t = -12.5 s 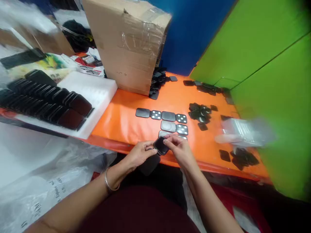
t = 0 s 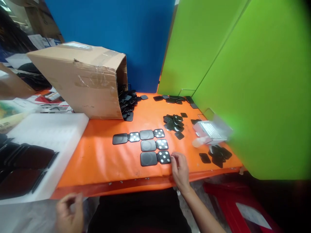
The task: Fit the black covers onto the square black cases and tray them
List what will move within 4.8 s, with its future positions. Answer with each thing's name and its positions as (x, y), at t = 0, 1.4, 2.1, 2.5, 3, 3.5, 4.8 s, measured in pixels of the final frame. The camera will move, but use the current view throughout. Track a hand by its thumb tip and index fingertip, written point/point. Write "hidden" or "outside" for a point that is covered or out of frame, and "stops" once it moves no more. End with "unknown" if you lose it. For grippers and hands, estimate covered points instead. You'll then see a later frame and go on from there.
black hinged square case: (126, 138) (127, 139) (116, 154) (119, 168) (126, 176) (132, 190) (133, 192)
black square cover: (179, 135) (183, 153) (183, 155) (182, 155) (172, 158) (138, 176) (139, 177)
left hand: (80, 193)/(77, 195) (129, 141)/(128, 134) (124, 150)/(117, 142) (123, 161)/(125, 157) (130, 169)/(132, 163) (138, 179)/(142, 174) (138, 175)/(141, 177)
right hand: (173, 158)/(172, 155) (184, 153)/(186, 147) (187, 155)/(187, 156) (187, 155)/(188, 158) (176, 156)/(178, 159) (143, 169)/(146, 171) (143, 170)/(147, 176)

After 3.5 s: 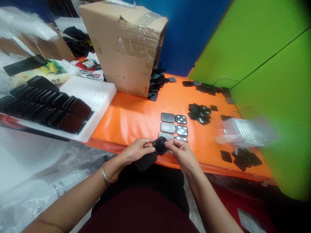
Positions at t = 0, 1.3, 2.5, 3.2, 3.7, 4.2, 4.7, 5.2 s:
black hinged square case: (151, 156) (151, 158) (150, 155) (144, 141) stops
black square cover: (161, 146) (160, 147) (173, 143) (206, 147) (221, 155) (237, 147) hidden hidden
left hand: (158, 150)/(160, 147) (157, 147)/(158, 150) (155, 144)/(154, 149) (151, 139)/(146, 132) (150, 138)/(145, 131) (151, 139)/(146, 132) stops
right hand: (165, 142)/(165, 146) (163, 144)/(164, 150) (177, 144)/(176, 149) (207, 151)/(203, 154) (223, 157)/(219, 161) (240, 147)/(233, 152) (232, 146)/(236, 149) (200, 124)/(197, 123)

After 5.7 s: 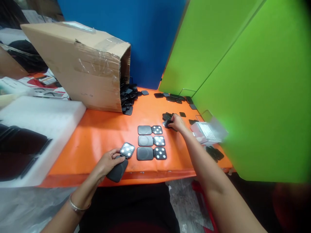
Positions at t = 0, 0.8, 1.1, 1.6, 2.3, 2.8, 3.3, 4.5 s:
black hinged square case: (121, 162) (128, 175) (133, 184) (134, 184) (135, 186) (135, 186) stops
black square cover: (168, 123) (166, 156) (143, 170) (142, 171) (143, 172) stops
left hand: (127, 157)/(126, 152) (134, 169)/(135, 160) (140, 176)/(142, 166) (140, 178)/(144, 167) (140, 180)/(145, 169) (142, 181)/(147, 170) (144, 180)/(147, 171) (145, 181)/(149, 170)
right hand: (170, 125)/(171, 120) (168, 153)/(168, 158) (145, 162)/(147, 168) (144, 164)/(147, 171) (144, 165)/(148, 172) (145, 165)/(149, 171) stops

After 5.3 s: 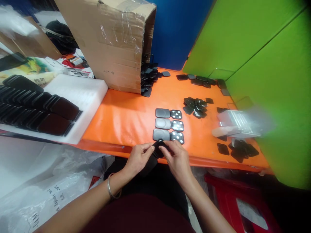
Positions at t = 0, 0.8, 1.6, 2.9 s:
black hinged square case: (153, 159) (152, 156) (152, 156) (142, 158)
black square cover: (159, 148) (158, 145) (159, 143) (148, 142)
left hand: (156, 146)/(162, 146) (154, 144)/(159, 144) (159, 153)/(160, 142) (144, 154)/(150, 140)
right hand: (162, 146)/(160, 144) (160, 142)/(163, 139) (160, 144)/(163, 148) (142, 138)/(146, 140)

